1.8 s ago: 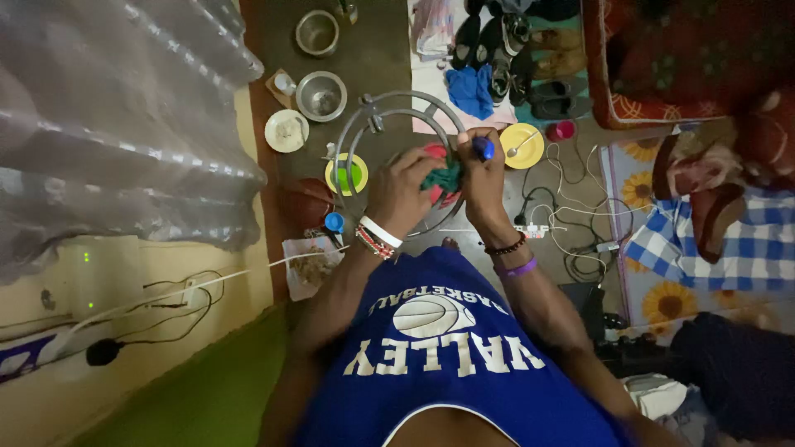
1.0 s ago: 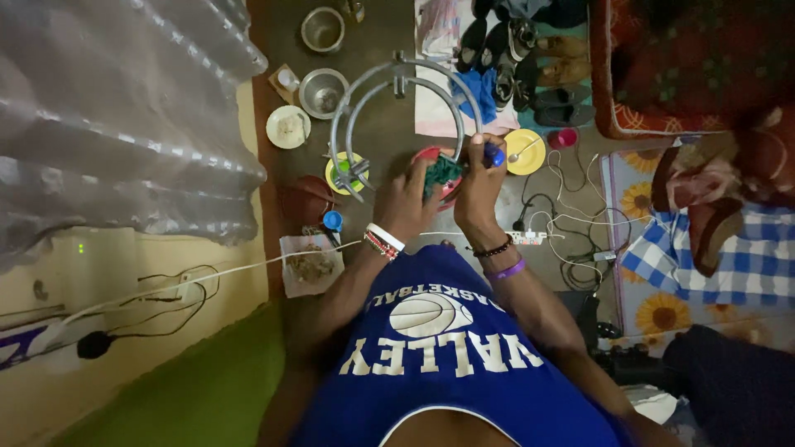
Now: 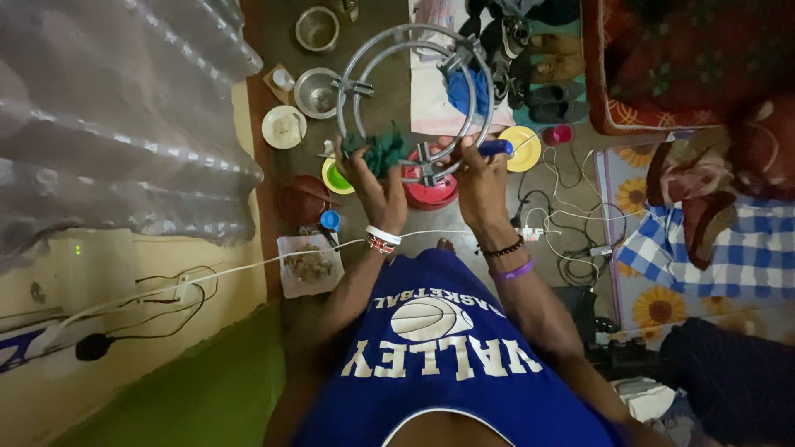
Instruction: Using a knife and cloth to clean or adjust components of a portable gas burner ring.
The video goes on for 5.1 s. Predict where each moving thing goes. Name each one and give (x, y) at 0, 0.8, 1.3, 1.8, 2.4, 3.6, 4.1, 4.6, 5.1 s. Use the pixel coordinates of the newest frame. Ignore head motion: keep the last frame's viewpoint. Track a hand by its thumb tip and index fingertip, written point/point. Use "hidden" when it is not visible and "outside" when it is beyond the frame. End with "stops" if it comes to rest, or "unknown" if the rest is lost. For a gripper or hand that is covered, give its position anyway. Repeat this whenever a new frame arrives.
metal gas burner ring: (415, 103) (402, 102) (398, 104) (391, 116) (400, 124) (419, 135) stops
green cloth: (379, 151) (352, 151) (342, 145) (332, 151) (343, 150) (360, 153) stops
blue-handled knife: (484, 149) (461, 169) (453, 179) (535, 149) (499, 161) (478, 133) (479, 135) (474, 142) (474, 141)
left hand: (393, 162)/(366, 146) (374, 160)/(349, 141) (336, 130)/(340, 133) (318, 134)/(315, 118) (335, 136)/(354, 150) (360, 139)/(372, 140) (354, 138)/(373, 151) (350, 137)/(367, 146) (353, 137)/(373, 151)
right hand: (467, 138)/(462, 141) (444, 160)/(441, 159) (437, 171)/(431, 163) (586, 147)/(543, 141) (556, 138)/(535, 142) (503, 88)/(500, 121) (502, 94)/(497, 119) (492, 103)/(491, 117) (495, 99)/(497, 112)

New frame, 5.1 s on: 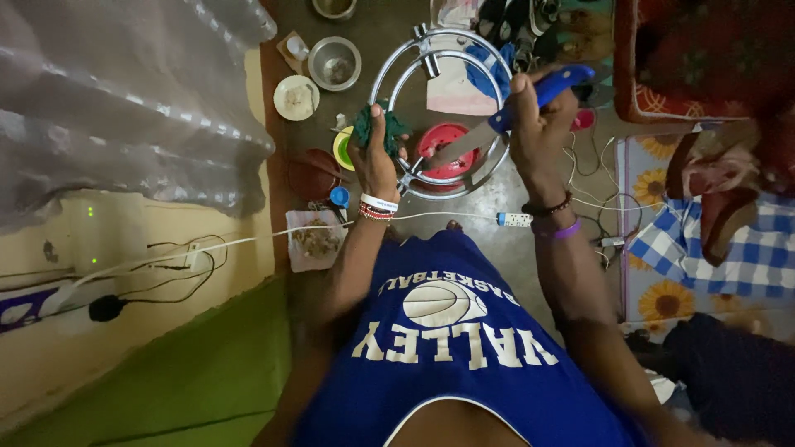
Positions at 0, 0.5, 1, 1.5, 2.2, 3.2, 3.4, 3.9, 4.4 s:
right hand: (527, 76)/(527, 90) (525, 63)/(526, 88) (519, 71)/(522, 96) (514, 74)/(517, 95) (511, 70)/(514, 102) (520, 75)/(521, 102) (528, 81)/(523, 101) (528, 78)/(525, 108) (524, 74)/(525, 107)

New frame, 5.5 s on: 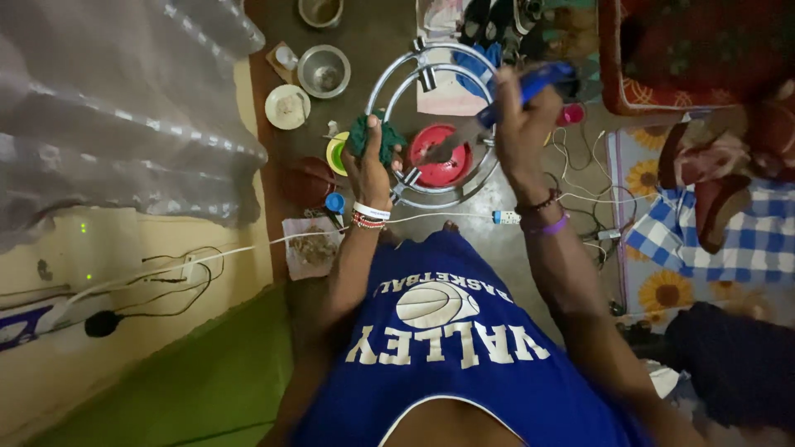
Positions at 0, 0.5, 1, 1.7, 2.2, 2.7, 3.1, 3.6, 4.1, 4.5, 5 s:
blue-handled knife: (489, 117) (503, 117) (498, 127) (496, 128) (498, 126) (496, 125) (487, 133) (492, 131) (505, 122) (496, 139) (479, 148)
right hand: (511, 69)/(510, 89) (530, 66)/(528, 107) (522, 82)/(520, 113) (515, 86)/(514, 113) (520, 83)/(518, 112) (518, 84)/(515, 109) (515, 87)/(512, 108) (518, 86)/(513, 110) (540, 74)/(535, 104) (526, 91)/(520, 122) (494, 103)/(494, 125)

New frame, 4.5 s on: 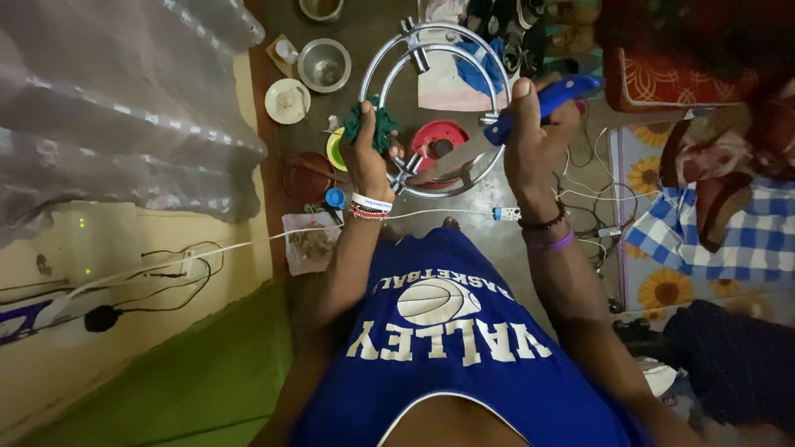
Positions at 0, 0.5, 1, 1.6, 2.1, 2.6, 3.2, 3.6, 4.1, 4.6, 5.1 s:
blue-handled knife: (497, 132) (480, 142) (485, 138) (477, 135) (495, 121) (483, 128) (480, 128) (478, 131) (491, 123) (482, 132) (486, 128)
right hand: (528, 83)/(522, 114) (496, 94)/(496, 118) (507, 93)/(505, 117) (491, 88)/(495, 115) (515, 71)/(514, 105) (499, 76)/(505, 114) (499, 76)/(503, 113) (496, 78)/(500, 111) (511, 72)/(515, 111) (500, 82)/(510, 121) (506, 82)/(508, 120)

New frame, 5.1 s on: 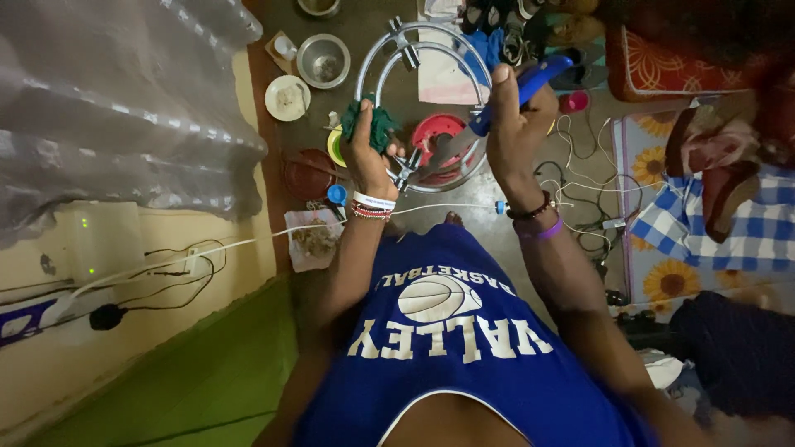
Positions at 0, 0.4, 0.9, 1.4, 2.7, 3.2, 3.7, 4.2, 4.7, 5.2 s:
blue-handled knife: (482, 122) (481, 126) (484, 128) (483, 129) (488, 125) (479, 130) (468, 132) (475, 122) (477, 124) (474, 129)
right hand: (501, 74)/(505, 113) (500, 79)/(505, 120) (506, 80)/(505, 112) (512, 79)/(506, 109) (512, 76)/(513, 116) (499, 80)/(504, 121) (482, 76)/(494, 114) (489, 67)/(499, 108) (490, 74)/(497, 112) (492, 75)/(500, 113)

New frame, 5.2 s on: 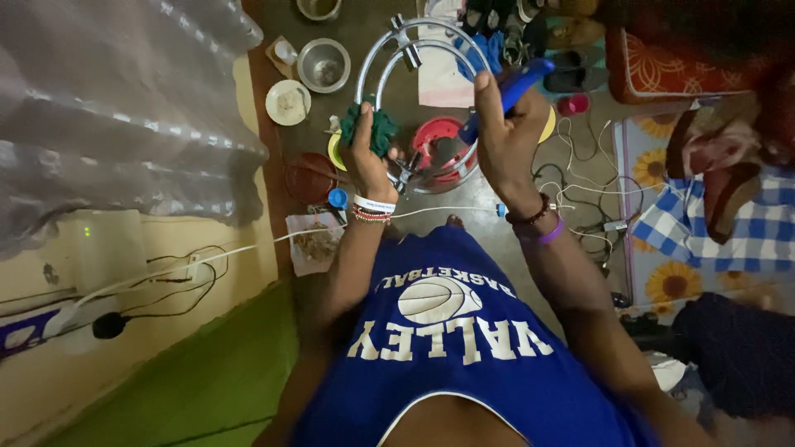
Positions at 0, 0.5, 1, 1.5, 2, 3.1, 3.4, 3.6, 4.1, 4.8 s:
metal gas burner ring: (424, 104) (422, 109) (424, 106) (426, 107) (423, 107) (430, 110) (432, 110) (433, 111) (416, 111) (412, 91)
green cloth: (369, 127) (363, 130) (364, 128) (364, 129) (362, 129) (366, 132) (367, 132) (367, 133) (354, 136) (353, 128)
blue-handled knife: (471, 129) (481, 126) (485, 128) (473, 137) (481, 126) (490, 114) (500, 104) (493, 110) (554, 96) (524, 126)
left hand: (361, 107)/(375, 114) (359, 109)/(372, 124) (359, 108)/(374, 123) (358, 109)/(368, 113) (357, 108)/(373, 125) (361, 111)/(377, 130) (361, 112)/(378, 132) (360, 112)/(378, 130) (342, 116)/(359, 131) (335, 112)/(354, 123)
right hand: (488, 74)/(497, 112) (502, 71)/(505, 110) (508, 78)/(509, 116) (493, 82)/(497, 121) (502, 75)/(505, 113) (517, 58)/(521, 100) (528, 48)/(528, 92) (523, 52)/(523, 93) (600, 51)/(578, 65) (507, 98)/(506, 98)

